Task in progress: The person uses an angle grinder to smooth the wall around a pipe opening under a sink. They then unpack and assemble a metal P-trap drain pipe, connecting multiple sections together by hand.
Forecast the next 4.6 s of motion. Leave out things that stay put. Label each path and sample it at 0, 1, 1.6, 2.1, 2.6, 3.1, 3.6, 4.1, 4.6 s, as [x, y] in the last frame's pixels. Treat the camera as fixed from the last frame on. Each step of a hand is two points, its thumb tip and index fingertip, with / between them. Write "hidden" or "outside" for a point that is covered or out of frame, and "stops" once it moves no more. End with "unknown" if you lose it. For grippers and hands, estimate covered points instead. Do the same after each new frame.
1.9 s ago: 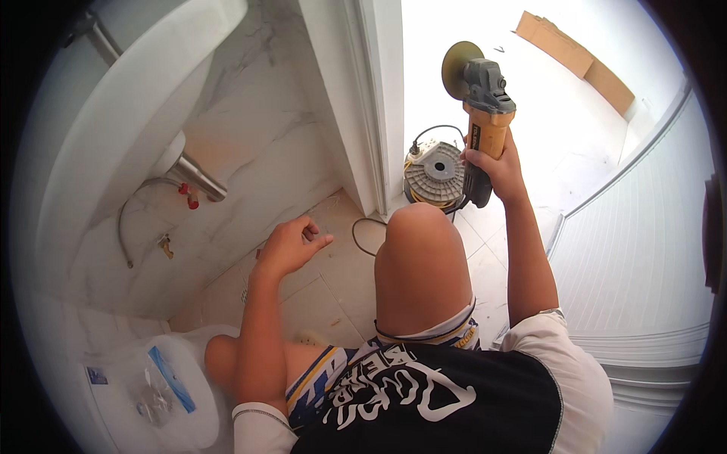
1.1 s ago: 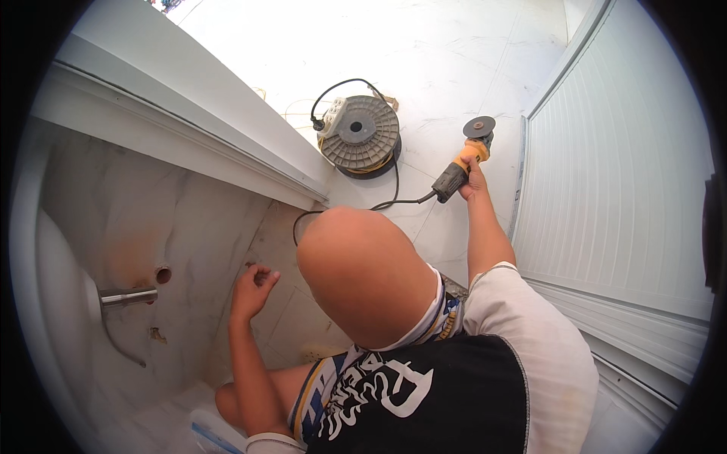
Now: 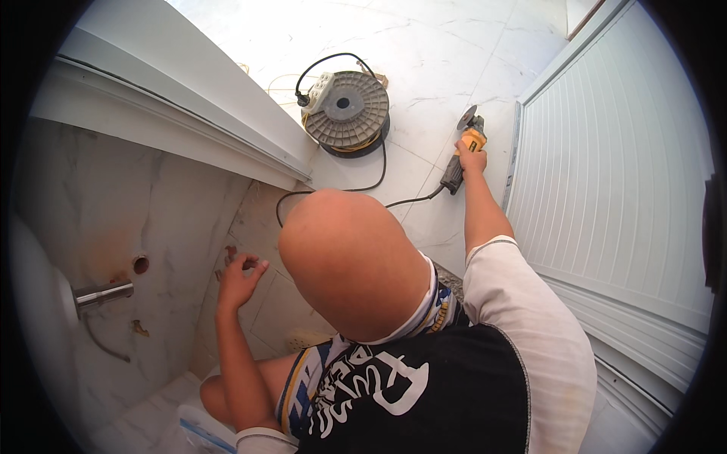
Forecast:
orange and black angle grinder: [466, 150] [465, 150] [466, 144] [461, 137] [469, 140] [471, 141] [459, 178] [459, 178] hidden
right hand: [454, 143]/[473, 152] [453, 143]/[474, 153] [461, 134]/[467, 140] [454, 128]/[463, 138] [467, 136]/[476, 144] [482, 126]/[485, 134] unknown

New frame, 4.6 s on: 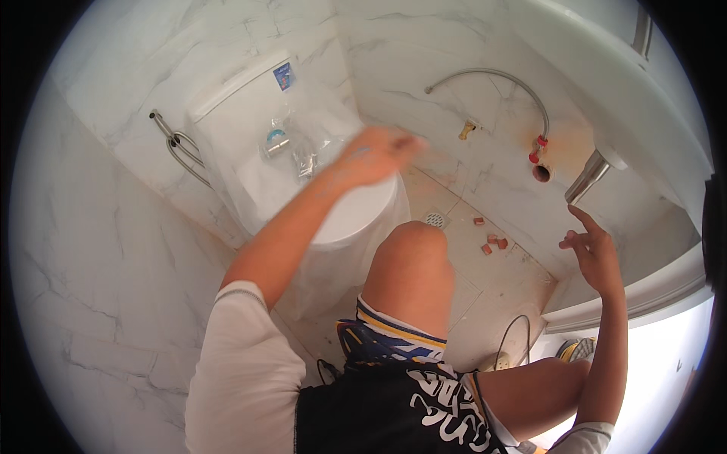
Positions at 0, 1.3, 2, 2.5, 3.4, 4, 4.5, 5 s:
clear plastic bag with blue header: [301, 148] [341, 182] [327, 156] [312, 110] [267, 125] [302, 124] stops
long chrome elbow pipe: hidden [355, 161] [334, 140] [357, 137] [340, 157] [409, 167] [503, 197] [547, 197]
chrome U-shaped trap pipe: [300, 155] [332, 181] [314, 159] [337, 145] [336, 168] stops
round chrome flange ring: [276, 140] [307, 176] [282, 146] [324, 120] [312, 153] stops
left hand: [420, 154]/[410, 153] [300, 152]/[292, 169] [279, 110]/[274, 109] [308, 30]/[308, 44] [207, 117]/[204, 126] [355, 169]/[354, 146] [482, 183]/[471, 154] [524, 206]/[518, 190]
right hand: [575, 231]/[568, 222] [381, 198]/[392, 181] [379, 183]/[370, 175] [350, 187]/[370, 151] [362, 195]/[349, 176] [451, 160]/[448, 154] [527, 207]/[530, 200] [537, 201]/[549, 209]

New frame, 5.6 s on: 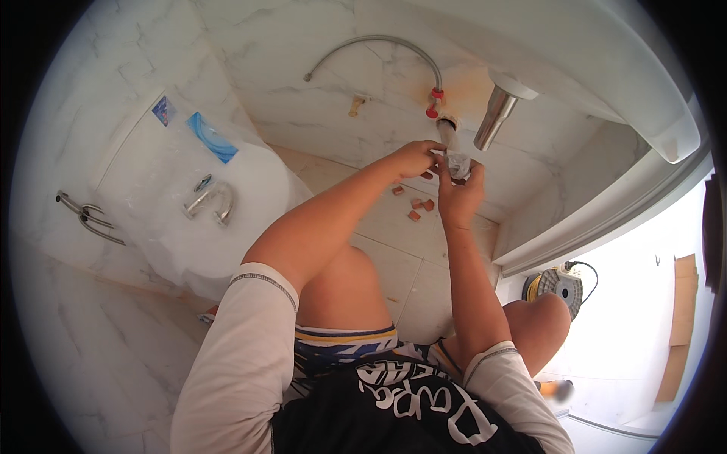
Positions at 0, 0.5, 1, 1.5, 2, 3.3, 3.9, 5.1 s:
long chrome elbow pipe: [453, 151] [451, 151] [414, 171] [439, 160] [440, 157] [241, 188] [244, 194] [244, 194]
chrome U-shaped trap pipe: [218, 191] [218, 191] [218, 191] [218, 191] [218, 191] [187, 183] [458, 135] [491, 138]
clear plastic wrapping sleeve: hidden hidden hidden hidden hidden [187, 183] [445, 132] [466, 139]
left hand: [434, 162]/[444, 150] [429, 163]/[443, 148] [419, 182]/[413, 170] [418, 179]/[408, 160] [424, 173]/[415, 155] [180, 177]/[169, 178] [404, 91]/[418, 111] [443, 123]/[456, 139]
right hand: [441, 161]/[463, 162] [436, 160]/[458, 157] [431, 149]/[435, 145] [475, 154]/[472, 142] [477, 152]/[475, 136] [265, 228]/[256, 209] [446, 170]/[437, 165] [522, 161]/[521, 151]

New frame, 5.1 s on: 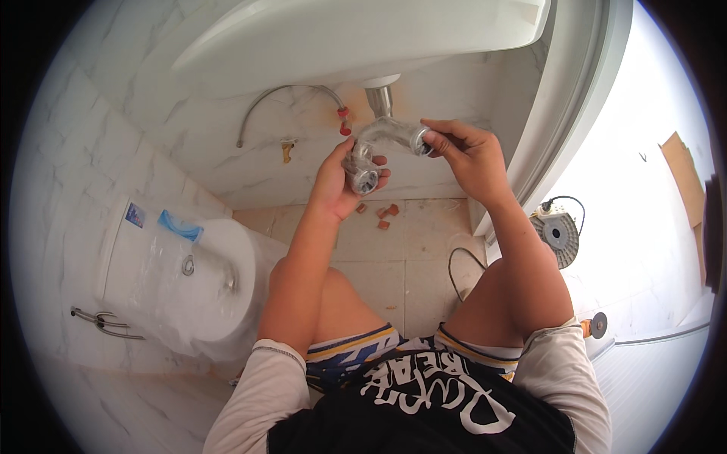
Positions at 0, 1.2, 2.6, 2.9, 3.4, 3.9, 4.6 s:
chrome U-shaped trap pipe: [381, 134] [398, 167] [384, 157] [379, 153] [382, 156] [395, 114] [398, 143]
clear plastic wrapping sleeve: [373, 142] [393, 178] [378, 172] [378, 171] [380, 175] [386, 151] [387, 148]
left hand: [350, 137]/[369, 145] [403, 155]/[406, 161] [378, 143]/[381, 145] [373, 137]/[378, 142] [360, 140]/[378, 146] [354, 134]/[379, 143] [319, 139]/[365, 132]
right hand: [426, 136]/[425, 127] [428, 143]/[422, 155] [454, 113]/[446, 122] [420, 158]/[423, 132] [418, 164]/[428, 149] [432, 132]/[444, 119] [402, 163]/[426, 134]

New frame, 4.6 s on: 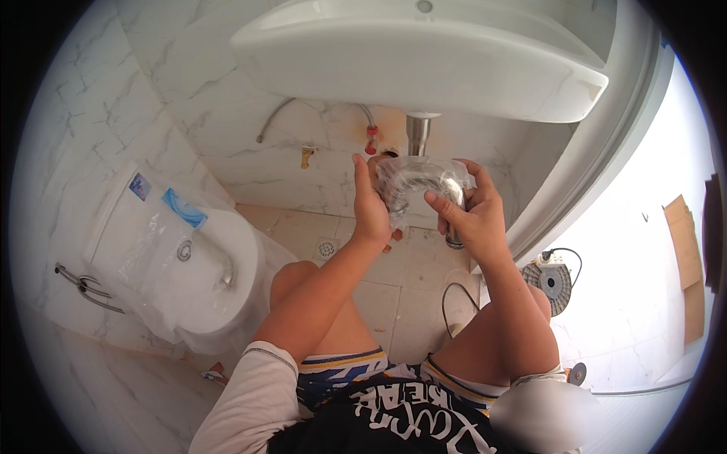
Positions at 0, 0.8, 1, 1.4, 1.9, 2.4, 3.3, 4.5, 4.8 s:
chrome U-shaped trap pipe: [429, 175] [464, 145] [490, 130] [493, 147] [426, 181] [417, 217] [393, 180] stops
clear plastic wrapping sleeve: [416, 177] [440, 158] [465, 188] [346, 200] [150, 263] hidden hidden hidden hidden
left hand: [351, 154]/[395, 156] [431, 180]/[433, 198] [468, 255]/[465, 253] [298, 221]/[301, 215] [158, 264]/[149, 253] [379, 203]/[369, 192] [382, 148]/[366, 129] [390, 161]/[368, 146] [389, 165]/[365, 150]
right hand: [429, 195]/[453, 170] [493, 161]/[473, 176] [517, 155]/[502, 152] [527, 154]/[506, 176] [428, 215]/[421, 195] [421, 196]/[409, 206] [407, 179]/[413, 172] [411, 179]/[417, 171] [414, 179]/[421, 169]

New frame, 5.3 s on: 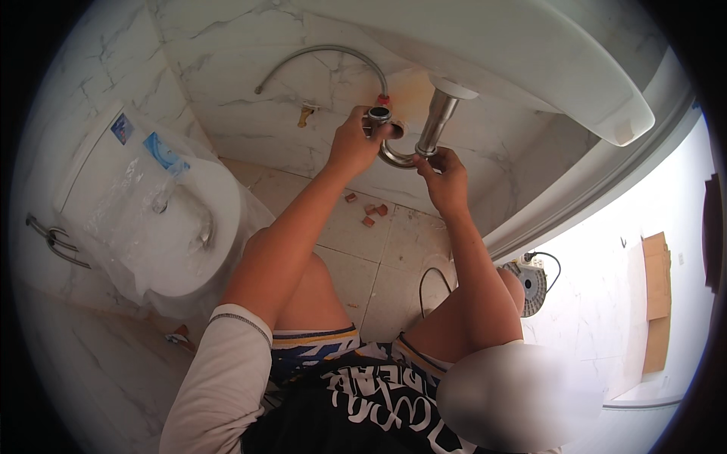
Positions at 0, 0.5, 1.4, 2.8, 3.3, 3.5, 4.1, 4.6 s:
chrome U-shaped trap pipe: [395, 159] [404, 188] [409, 169] [404, 175] [413, 174] [413, 171] [413, 187] [418, 187]
left hand: [391, 128]/[372, 112] [407, 159]/[383, 144] [408, 169]/[392, 145] [397, 155]/[376, 150] [400, 146]/[401, 153] [396, 140]/[394, 148] [399, 152]/[389, 162] [405, 150]/[394, 159]
right hand: [415, 158]/[428, 155] [423, 169]/[431, 167] [412, 170]/[420, 157] [405, 141]/[417, 150] [411, 147]/[424, 147] [417, 157]/[430, 153] [425, 169]/[435, 164] [432, 181]/[444, 161]

